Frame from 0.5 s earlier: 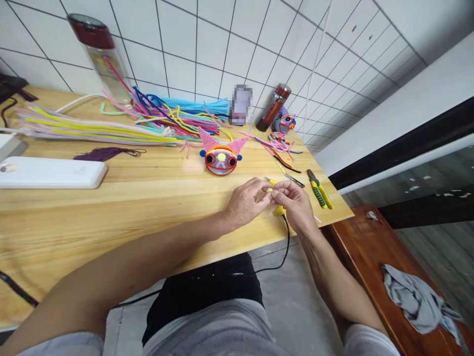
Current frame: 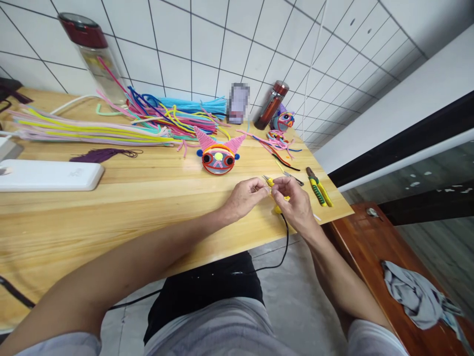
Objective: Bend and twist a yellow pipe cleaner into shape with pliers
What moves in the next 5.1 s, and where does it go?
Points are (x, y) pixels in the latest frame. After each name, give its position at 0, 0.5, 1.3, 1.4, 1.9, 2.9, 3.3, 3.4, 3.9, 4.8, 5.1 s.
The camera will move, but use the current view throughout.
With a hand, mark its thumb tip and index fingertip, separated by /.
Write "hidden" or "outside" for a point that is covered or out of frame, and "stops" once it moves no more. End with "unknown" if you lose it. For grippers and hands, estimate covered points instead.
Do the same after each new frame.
left hand: (268, 190)/(265, 195) (264, 190)/(264, 193) (266, 189)/(264, 194) (266, 189)/(264, 194) (267, 191)/(266, 194) (265, 192)/(264, 198) (268, 191)/(267, 198) (268, 191)/(268, 197) (268, 193)/(265, 199) (269, 193)/(275, 195) (267, 181)/(274, 184)
right hand: (271, 191)/(273, 183) (272, 191)/(269, 186) (273, 189)/(272, 183) (274, 189)/(273, 183) (275, 189)/(272, 184) (274, 191)/(268, 187) (275, 191)/(270, 187) (275, 191)/(271, 187) (274, 190)/(272, 187) (273, 190)/(275, 187) (268, 179)/(271, 175)

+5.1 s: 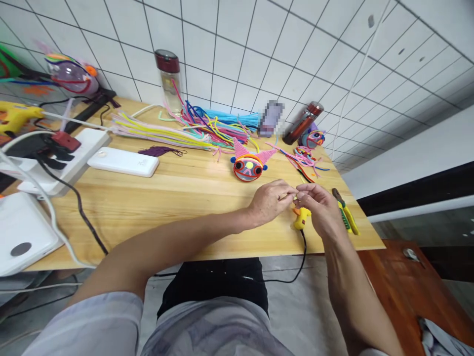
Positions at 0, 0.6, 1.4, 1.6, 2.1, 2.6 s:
small yellow pipe cleaner piece: (295, 197) (279, 182) (274, 181) stops
left hand: (292, 195)/(298, 199) (274, 182)/(279, 182) (271, 183)/(272, 187) (270, 183)/(272, 186) (267, 178)/(265, 181) (269, 183)/(266, 174)
right hand: (294, 194)/(297, 190) (278, 183)/(281, 177) (275, 180)/(282, 173) stops

